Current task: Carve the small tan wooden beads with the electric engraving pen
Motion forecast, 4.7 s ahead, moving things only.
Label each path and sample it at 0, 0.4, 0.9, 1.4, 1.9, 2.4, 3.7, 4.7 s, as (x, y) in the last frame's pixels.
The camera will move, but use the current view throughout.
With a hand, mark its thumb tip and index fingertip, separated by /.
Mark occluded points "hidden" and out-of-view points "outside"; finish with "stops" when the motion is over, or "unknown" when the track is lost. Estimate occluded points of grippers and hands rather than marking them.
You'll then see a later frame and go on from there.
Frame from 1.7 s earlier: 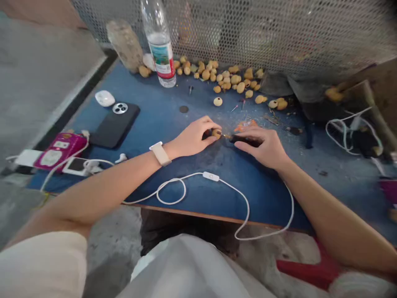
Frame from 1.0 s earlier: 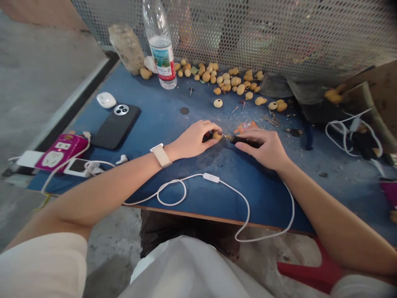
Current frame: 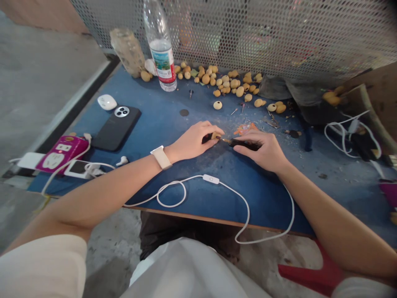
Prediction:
left hand: (214, 140)/(223, 137) (212, 142)/(223, 135) (214, 142)/(223, 135) (216, 145)/(224, 137) (215, 144)/(222, 136) (215, 146)/(221, 139) (215, 144)/(215, 138) (214, 145)/(216, 139)

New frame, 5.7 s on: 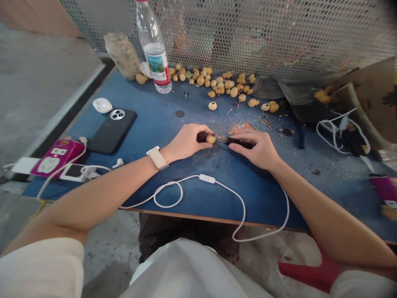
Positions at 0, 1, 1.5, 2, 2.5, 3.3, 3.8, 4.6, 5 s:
left hand: (211, 146)/(212, 139) (212, 140)/(206, 131) (213, 142)/(213, 135) (214, 143)/(213, 141) stops
right hand: (224, 145)/(225, 141) (230, 140)/(227, 140) (229, 140)/(227, 140) (229, 139)/(234, 147) (228, 141)/(234, 149) (227, 142)/(230, 150) (227, 142)/(231, 151) (228, 141)/(235, 151) (227, 142)/(237, 152)

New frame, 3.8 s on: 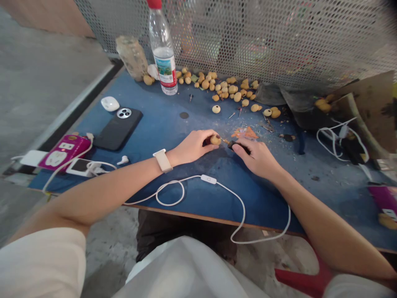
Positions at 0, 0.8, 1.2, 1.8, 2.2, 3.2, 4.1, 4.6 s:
left hand: (217, 146)/(217, 144) (218, 146)/(216, 145) (218, 145)/(217, 142) (221, 146)/(217, 145) (222, 146)/(216, 146) (222, 145)/(210, 148) (220, 150)/(205, 148) (220, 150)/(205, 148)

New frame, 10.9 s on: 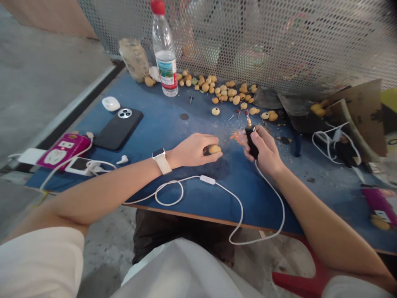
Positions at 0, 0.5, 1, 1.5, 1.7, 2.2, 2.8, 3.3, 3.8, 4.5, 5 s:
small tan wooden bead: (214, 149) (216, 145) (218, 144) hidden hidden hidden hidden hidden (207, 136) (207, 135) (202, 133)
black electric engraving pen: (252, 141) (258, 140) (258, 141) (257, 139) (257, 139) (253, 141) (250, 142) (249, 142) (239, 152) (243, 148) (243, 148)
left hand: (219, 154)/(207, 155) (221, 150)/(227, 143) (221, 150)/(222, 146) (215, 154)/(221, 159) (213, 176)/(206, 175) (215, 181)/(212, 158) (216, 181)/(211, 155) (215, 182)/(211, 156) (228, 145)/(212, 145) (219, 137)/(223, 139) (221, 137)/(219, 136)
right hand: (248, 129)/(245, 137) (256, 124)/(249, 134) (258, 124)/(250, 134) (255, 123)/(246, 136) (256, 123)/(247, 135) (253, 126)/(243, 137) (250, 129)/(240, 140) (249, 131)/(238, 141) (232, 152)/(232, 156) (234, 146)/(235, 153) (235, 146)/(235, 153)

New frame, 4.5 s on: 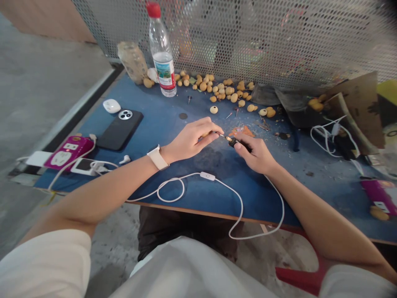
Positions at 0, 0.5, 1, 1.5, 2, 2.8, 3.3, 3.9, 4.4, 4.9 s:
small tan wooden bead: (205, 133) (201, 131) (202, 132) (202, 133) (202, 134) (208, 143) (211, 148) stops
left hand: (217, 135)/(221, 136) (219, 134)/(217, 134) (222, 138)/(217, 136) (223, 137)/(219, 135) (222, 138)/(217, 138) (214, 178)/(209, 182) (213, 181)/(221, 149) (212, 179)/(218, 150) (211, 179)/(219, 144) (212, 178)/(217, 145)
right hand: (232, 142)/(234, 149) (232, 142)/(234, 149) (231, 144)/(233, 150) (230, 145)/(231, 150) (230, 146)/(231, 151) (233, 136)/(233, 141) (233, 138)/(231, 140) (232, 138)/(230, 141) stops

